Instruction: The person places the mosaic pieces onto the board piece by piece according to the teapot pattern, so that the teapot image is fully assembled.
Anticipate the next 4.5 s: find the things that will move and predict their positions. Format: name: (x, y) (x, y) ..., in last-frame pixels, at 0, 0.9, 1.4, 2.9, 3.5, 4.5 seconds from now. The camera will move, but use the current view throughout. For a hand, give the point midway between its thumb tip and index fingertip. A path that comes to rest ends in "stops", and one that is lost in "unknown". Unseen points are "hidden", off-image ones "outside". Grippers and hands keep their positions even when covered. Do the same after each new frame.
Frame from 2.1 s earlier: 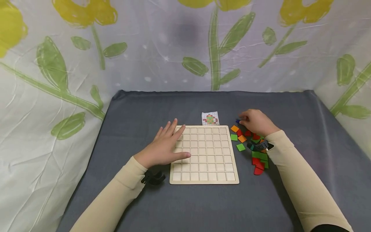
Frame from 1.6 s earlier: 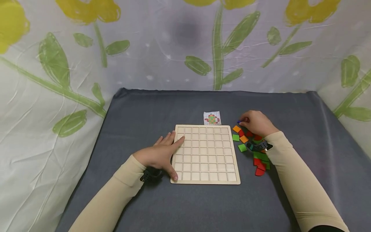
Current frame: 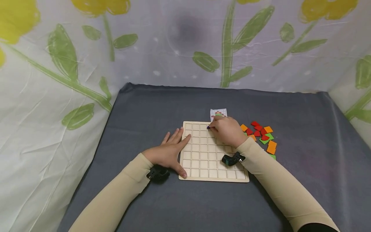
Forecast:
orange square tile: (243, 128) (243, 128) hidden (237, 124) (214, 133) (212, 133)
right hand: (205, 129) (208, 130) (229, 128) (230, 126) (210, 135) (207, 135)

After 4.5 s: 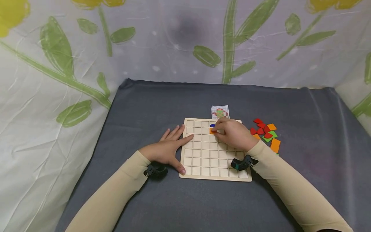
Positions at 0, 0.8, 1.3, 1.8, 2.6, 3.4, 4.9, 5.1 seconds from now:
red quarter-circle tile: (253, 131) (253, 131) hidden hidden (254, 132) (244, 127) (220, 130) (220, 131)
right hand: (208, 133) (211, 134) (229, 132) (244, 129) (247, 134) (239, 127) (216, 133) (216, 133)

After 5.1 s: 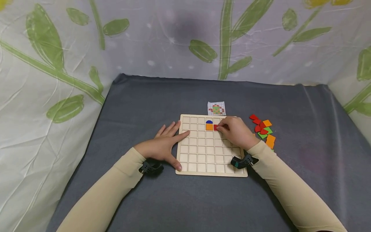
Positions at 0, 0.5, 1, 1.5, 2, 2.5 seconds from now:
red quarter-circle tile: (253, 117) (253, 117) (253, 117) (253, 117) (249, 118) (236, 118)
right hand: (212, 129) (217, 126) (237, 123) (246, 118) (243, 119) (228, 120)

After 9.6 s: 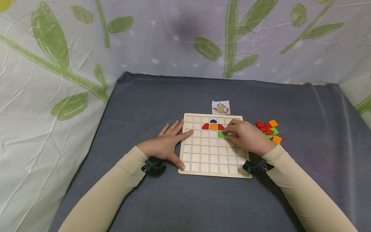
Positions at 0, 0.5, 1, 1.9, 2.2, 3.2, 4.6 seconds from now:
green square tile: (251, 142) (251, 142) (251, 142) (252, 142) (253, 141) (233, 134) (213, 134)
right hand: (219, 136) (233, 132) (244, 134) (245, 142) (247, 140) (229, 133) (208, 133)

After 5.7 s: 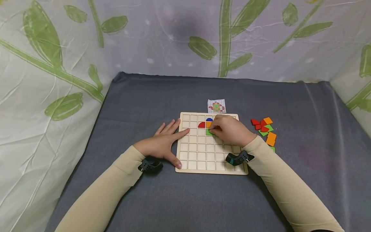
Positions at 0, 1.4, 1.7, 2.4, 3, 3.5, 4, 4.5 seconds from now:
green square tile: (262, 147) (262, 147) (262, 147) (263, 149) (261, 150) (255, 147) (238, 136) (213, 131)
right hand: (205, 132) (231, 127) (241, 130) (254, 146) (253, 147) (248, 145) (235, 137) (213, 130)

